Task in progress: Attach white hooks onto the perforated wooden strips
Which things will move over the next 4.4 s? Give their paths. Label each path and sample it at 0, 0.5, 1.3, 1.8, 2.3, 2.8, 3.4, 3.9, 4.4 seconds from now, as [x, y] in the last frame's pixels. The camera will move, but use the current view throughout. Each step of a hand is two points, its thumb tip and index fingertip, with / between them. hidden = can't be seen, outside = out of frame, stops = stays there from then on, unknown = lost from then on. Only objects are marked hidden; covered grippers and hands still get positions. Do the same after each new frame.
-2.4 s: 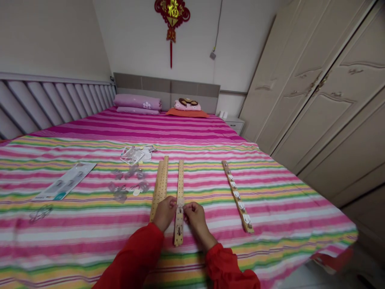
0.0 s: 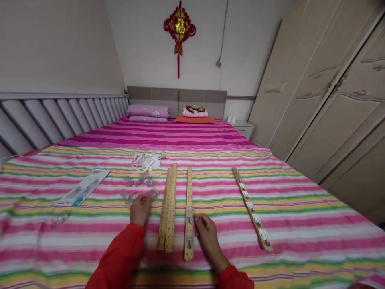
clear adhesive hook: [153, 194] [157, 199] [166, 210] [178, 222] [186, 218] [185, 220] [189, 201] stops
right hand: [195, 216]/[194, 219] [195, 216]/[195, 221] [192, 220]/[193, 220] [183, 234]/[177, 228] [192, 223]/[193, 223] [188, 227]/[188, 226] [194, 201]/[194, 203] stops

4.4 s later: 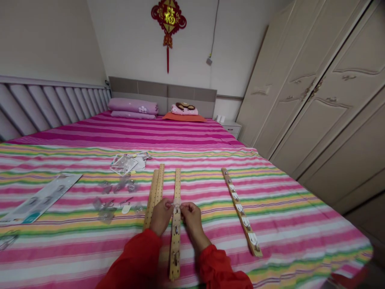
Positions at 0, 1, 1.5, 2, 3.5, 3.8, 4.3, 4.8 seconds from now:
white adhesive hook: [126, 209] [126, 209] [126, 209] [126, 209] [129, 207] [146, 213] [164, 216] [169, 222]
left hand: [174, 205]/[175, 204] [174, 205]/[176, 204] [173, 208]/[176, 206] [149, 207]/[150, 204] [127, 211]/[128, 207] [143, 216]/[146, 211] [163, 221]/[162, 211] [168, 227]/[166, 215]
right hand: [180, 206]/[181, 207] [181, 206]/[181, 207] [180, 207]/[181, 208] [183, 207]/[183, 210] [183, 207]/[183, 210] [184, 209]/[184, 211] [169, 228]/[164, 233] [176, 225]/[174, 225]

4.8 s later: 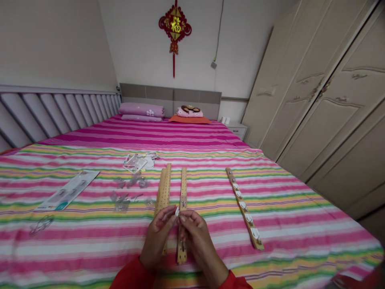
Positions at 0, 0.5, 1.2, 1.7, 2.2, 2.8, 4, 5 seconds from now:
perforated wooden strip with hooks: [183, 208] [183, 208] [183, 208] [183, 208] [183, 208] [183, 208] [187, 223] [188, 233]
white adhesive hook: [177, 212] [182, 208] [184, 190] [184, 189] [184, 189] [184, 189] [186, 205] [186, 212]
left hand: [176, 216]/[174, 206] [181, 209]/[183, 207] [184, 186]/[182, 187] [184, 187]/[182, 187] [182, 186]/[181, 188] [182, 188]/[182, 187] [186, 204]/[184, 211] [144, 204]/[147, 199]
right hand: [183, 214]/[181, 215] [185, 207]/[185, 208] [187, 186]/[188, 188] [186, 186]/[188, 188] [186, 185]/[188, 188] [186, 186]/[188, 187] [187, 200]/[187, 208] [191, 207]/[189, 210]

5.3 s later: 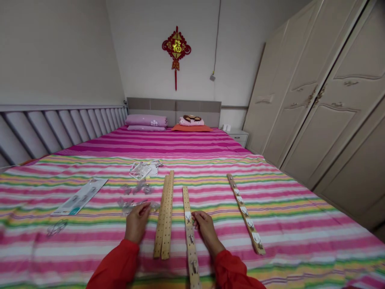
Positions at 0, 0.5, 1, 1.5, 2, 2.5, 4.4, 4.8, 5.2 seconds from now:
clear adhesive hook: [155, 207] [168, 228] [170, 229] [171, 229] [169, 225] [171, 211] [187, 204] stops
left hand: [151, 208]/[150, 204] [158, 212]/[156, 212] [166, 236]/[173, 220] [170, 229]/[177, 227] [171, 225]/[174, 224] [169, 213]/[166, 210] [184, 202]/[183, 202] stops
right hand: [194, 211]/[192, 215] [194, 211]/[193, 215] [195, 212]/[193, 214] [195, 212]/[193, 214] [195, 211]/[193, 214] [196, 210]/[194, 213] [189, 200]/[190, 202] stops

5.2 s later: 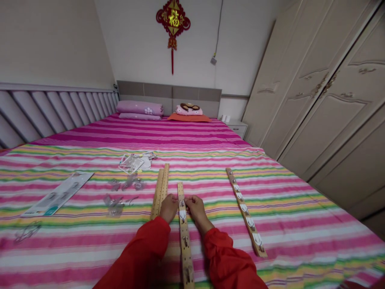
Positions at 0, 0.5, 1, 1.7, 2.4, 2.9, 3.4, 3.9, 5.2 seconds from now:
clear adhesive hook: hidden [129, 202] [129, 202] [125, 192] [175, 209] [183, 203] [183, 189] [183, 188] [225, 173]
right hand: [185, 198]/[186, 200] [185, 200]/[186, 201] [187, 199]/[188, 201] [191, 199]/[191, 203] [181, 207]/[181, 209] [187, 201]/[188, 204] [187, 185]/[188, 187] [187, 187]/[188, 189] [190, 191]/[190, 195]

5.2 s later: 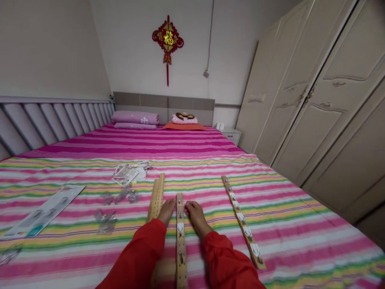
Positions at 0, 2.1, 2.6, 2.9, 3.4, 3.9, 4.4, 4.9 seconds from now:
perforated wooden strip with hooks: [181, 242] hidden [235, 223] stops
bare perforated wooden strip: [159, 198] [159, 198] [159, 198] [159, 198] [159, 198] [158, 226] [159, 224] [155, 219]
left hand: [180, 199]/[179, 204] [129, 245]/[131, 241] [129, 246]/[131, 242] [128, 247]/[131, 244] [129, 248]/[133, 245] stops

